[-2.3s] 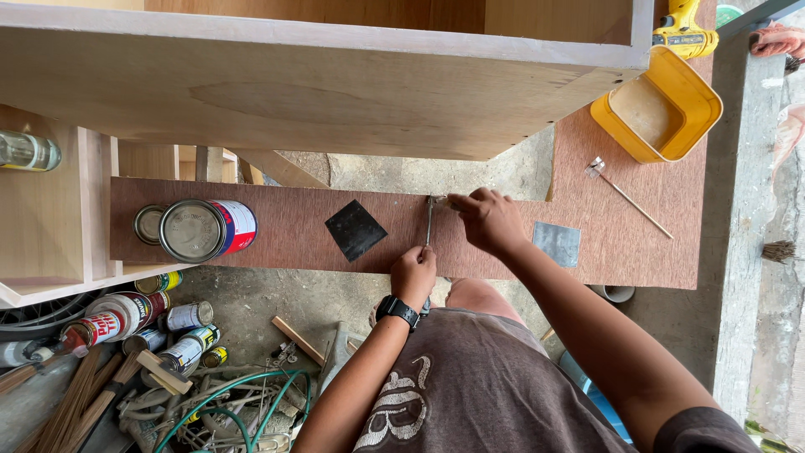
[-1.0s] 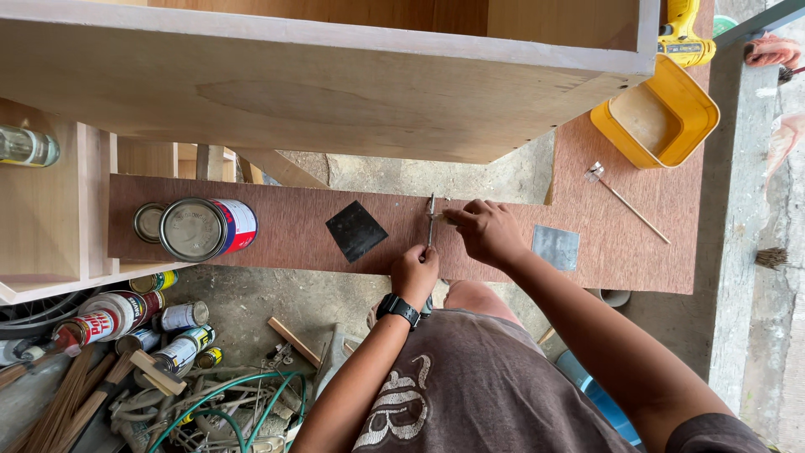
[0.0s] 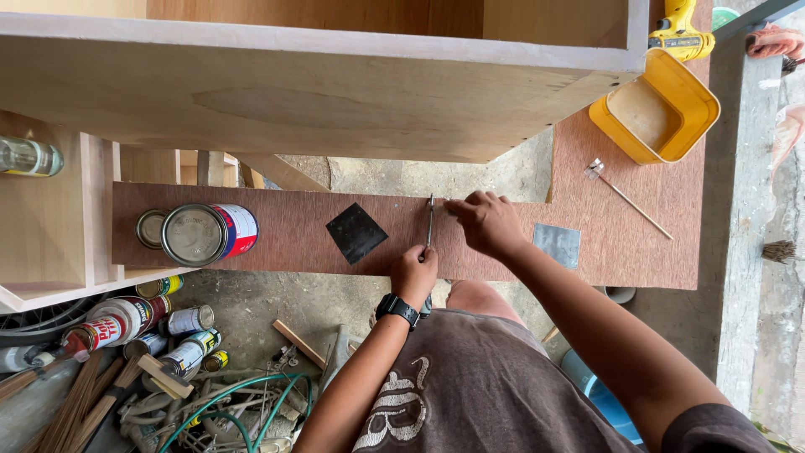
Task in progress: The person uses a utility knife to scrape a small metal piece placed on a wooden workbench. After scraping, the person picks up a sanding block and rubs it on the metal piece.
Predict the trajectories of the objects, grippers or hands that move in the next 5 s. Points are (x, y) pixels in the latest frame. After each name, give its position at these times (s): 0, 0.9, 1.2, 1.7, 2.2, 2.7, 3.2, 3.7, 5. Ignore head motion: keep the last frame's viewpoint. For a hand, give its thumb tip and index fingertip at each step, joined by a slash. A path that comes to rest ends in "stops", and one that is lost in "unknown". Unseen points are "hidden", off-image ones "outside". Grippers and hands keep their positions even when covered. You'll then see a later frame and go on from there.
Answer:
left hand: (431, 250)/(433, 261) (429, 251)/(435, 268) (429, 253)/(435, 267) (430, 253)/(436, 268) (430, 255)/(430, 258) (430, 256)/(433, 261) (431, 257)/(432, 267) (431, 256)/(431, 267) (447, 260)/(452, 268)
right hand: (459, 214)/(446, 205) (466, 203)/(456, 190) (459, 215)/(449, 198) (460, 212)/(448, 200) (456, 217)/(448, 205) (456, 213)/(450, 203) (454, 219)/(446, 205) (458, 214)/(451, 199) (451, 222)/(450, 207)

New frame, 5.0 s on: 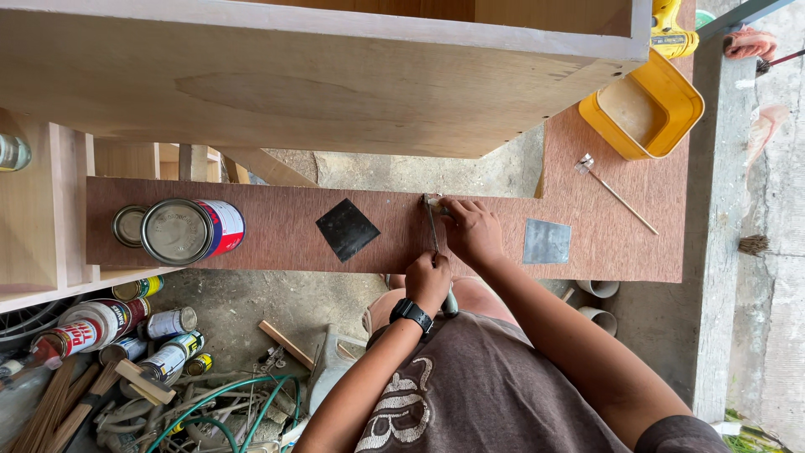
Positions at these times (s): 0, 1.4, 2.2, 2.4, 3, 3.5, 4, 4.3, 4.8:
left hand: (439, 256)/(444, 265) (439, 256)/(444, 267) (445, 258)/(440, 265) (444, 257)/(438, 265) (439, 256)/(436, 264) (436, 256)/(431, 265) stops
right hand: (444, 218)/(442, 203) (447, 214)/(443, 200) (450, 219)/(443, 207) (448, 219)/(442, 205) (449, 218)/(443, 209) (446, 227)/(439, 219) (445, 218)/(440, 209) stops

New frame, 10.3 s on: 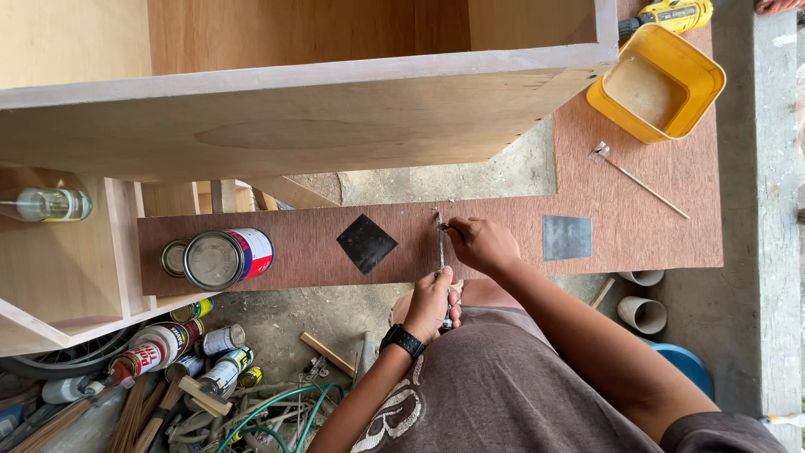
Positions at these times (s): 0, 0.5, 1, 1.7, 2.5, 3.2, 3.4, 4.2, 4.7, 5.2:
small utility knife: (450, 226) (457, 232) (449, 218) (452, 250) (451, 230) (448, 225) (450, 235) (447, 235) (455, 217) (452, 218)
left hand: (448, 265)/(457, 281) (449, 267)/(458, 282) (449, 269)/(455, 284) (453, 271)/(458, 289) (453, 274)/(457, 289) (453, 275)/(455, 285) (454, 275)/(456, 284) (451, 272)/(456, 283) (450, 278)/(458, 289) (452, 280)/(454, 297)
right hand: (450, 232)/(450, 228) (454, 239)/(452, 234) (451, 222)/(451, 219) (454, 254)/(455, 251) (452, 237)/(451, 232) (448, 229)/(451, 229) (451, 241)/(451, 237) (449, 239)/(452, 236) (458, 219)/(460, 217) (454, 223)/(458, 220)

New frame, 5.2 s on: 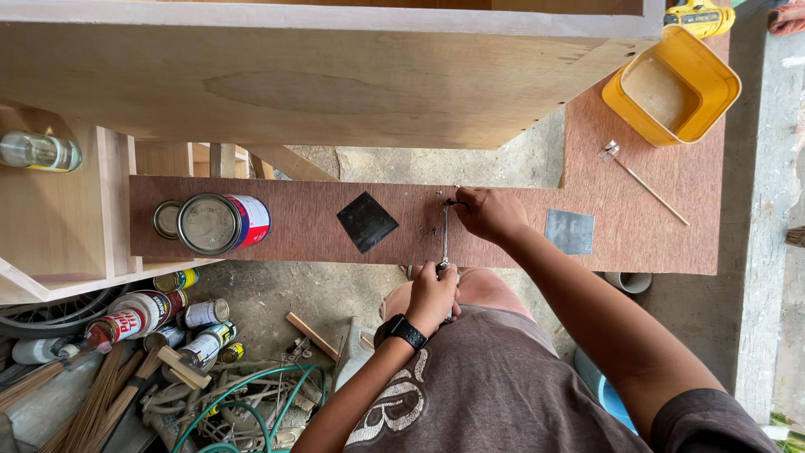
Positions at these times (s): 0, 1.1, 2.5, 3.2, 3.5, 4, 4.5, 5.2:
small utility knife: (457, 203) (453, 216) (452, 248) (455, 252) (456, 211) (456, 250) (456, 250) (457, 220)
right hand: (458, 208)/(462, 206) (458, 218)/(455, 218) (454, 253)/(456, 248) (455, 257)/(461, 253) (461, 215)/(464, 213) (461, 255)/(457, 246) (458, 254)/(458, 248) (460, 225)/(465, 221)

